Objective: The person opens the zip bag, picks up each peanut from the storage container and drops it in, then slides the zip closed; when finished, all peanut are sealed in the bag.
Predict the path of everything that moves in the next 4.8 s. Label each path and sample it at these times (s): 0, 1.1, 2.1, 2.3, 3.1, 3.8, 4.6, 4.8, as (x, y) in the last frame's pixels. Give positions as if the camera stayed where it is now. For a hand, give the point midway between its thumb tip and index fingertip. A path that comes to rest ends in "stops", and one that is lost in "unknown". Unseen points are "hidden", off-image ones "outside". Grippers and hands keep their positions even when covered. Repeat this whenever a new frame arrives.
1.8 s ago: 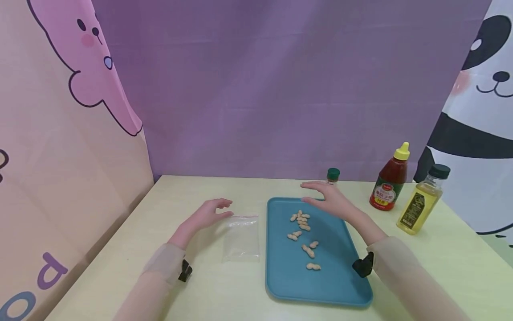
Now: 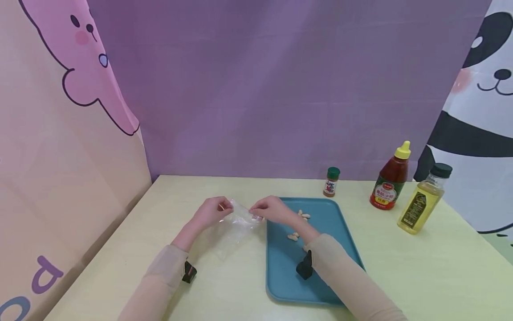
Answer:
clear plastic zip bag: (236, 229) (237, 224) (241, 218) (241, 216) (241, 218) (241, 216) (243, 214) (241, 212)
left hand: (243, 208) (251, 204) (243, 205) (243, 202) (248, 200) (258, 206) stops
right hand: (260, 211) (257, 208) (261, 205) (258, 209) (262, 205) (259, 205) (266, 207) (273, 204)

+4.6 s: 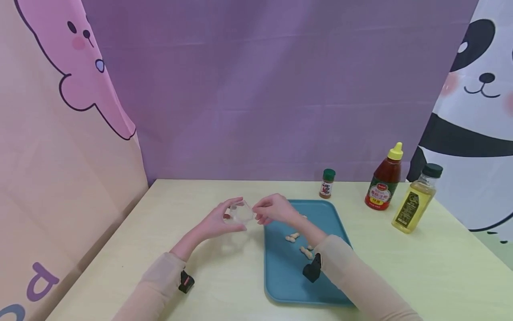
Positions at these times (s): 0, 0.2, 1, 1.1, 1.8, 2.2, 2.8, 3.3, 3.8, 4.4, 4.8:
peanut in shell: (310, 247) (310, 247) (310, 247) (310, 247) (311, 246) (312, 247) (308, 229) (279, 214) (252, 217) hidden hidden
right hand: (263, 209) (271, 206) (310, 216) (313, 220) (317, 240) (321, 243) (317, 226) (289, 214) (264, 215) (259, 214) (266, 212)

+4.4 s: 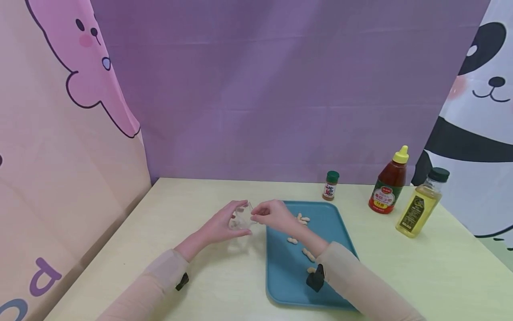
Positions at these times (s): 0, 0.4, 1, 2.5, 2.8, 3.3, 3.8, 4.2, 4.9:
peanut in shell: (309, 255) (309, 255) (309, 255) (311, 258) (311, 258) (300, 238) (283, 219) (264, 216) hidden
right hand: (261, 214) (268, 213) (304, 222) (320, 254) (321, 255) (312, 237) (294, 221) (277, 217) (264, 219)

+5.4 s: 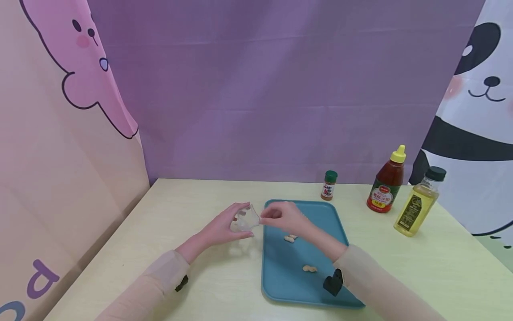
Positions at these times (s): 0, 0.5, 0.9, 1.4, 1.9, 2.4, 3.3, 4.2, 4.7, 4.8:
peanut in shell: (309, 268) (309, 268) (309, 268) (308, 268) (309, 264) (309, 264) (288, 233) (252, 220) hidden hidden
right hand: (270, 218) (295, 230) (310, 245) (316, 262) (317, 259) (318, 259) (299, 232) (263, 218) (266, 217) (268, 217)

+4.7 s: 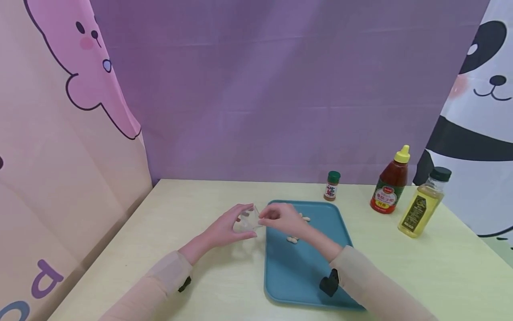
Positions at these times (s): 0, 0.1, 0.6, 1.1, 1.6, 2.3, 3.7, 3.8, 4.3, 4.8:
peanut in shell: (305, 231) (305, 231) (305, 231) (305, 231) (303, 231) (301, 232) (271, 212) (267, 213) (254, 218) hidden
right hand: (268, 218) (271, 217) (293, 217) (307, 219) (312, 228) (310, 233) (281, 211) (277, 212) (266, 217) (268, 217)

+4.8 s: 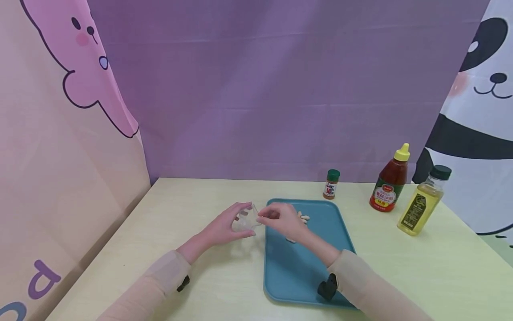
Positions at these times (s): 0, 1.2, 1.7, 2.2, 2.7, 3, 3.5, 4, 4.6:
peanut in shell: (296, 235) (296, 235) (294, 236) (295, 235) (295, 237) (296, 237) (296, 236) (287, 223) (260, 215)
right hand: (268, 215) (299, 223) (303, 231) (305, 234) (304, 233) (305, 233) (305, 235) (296, 222) (270, 214)

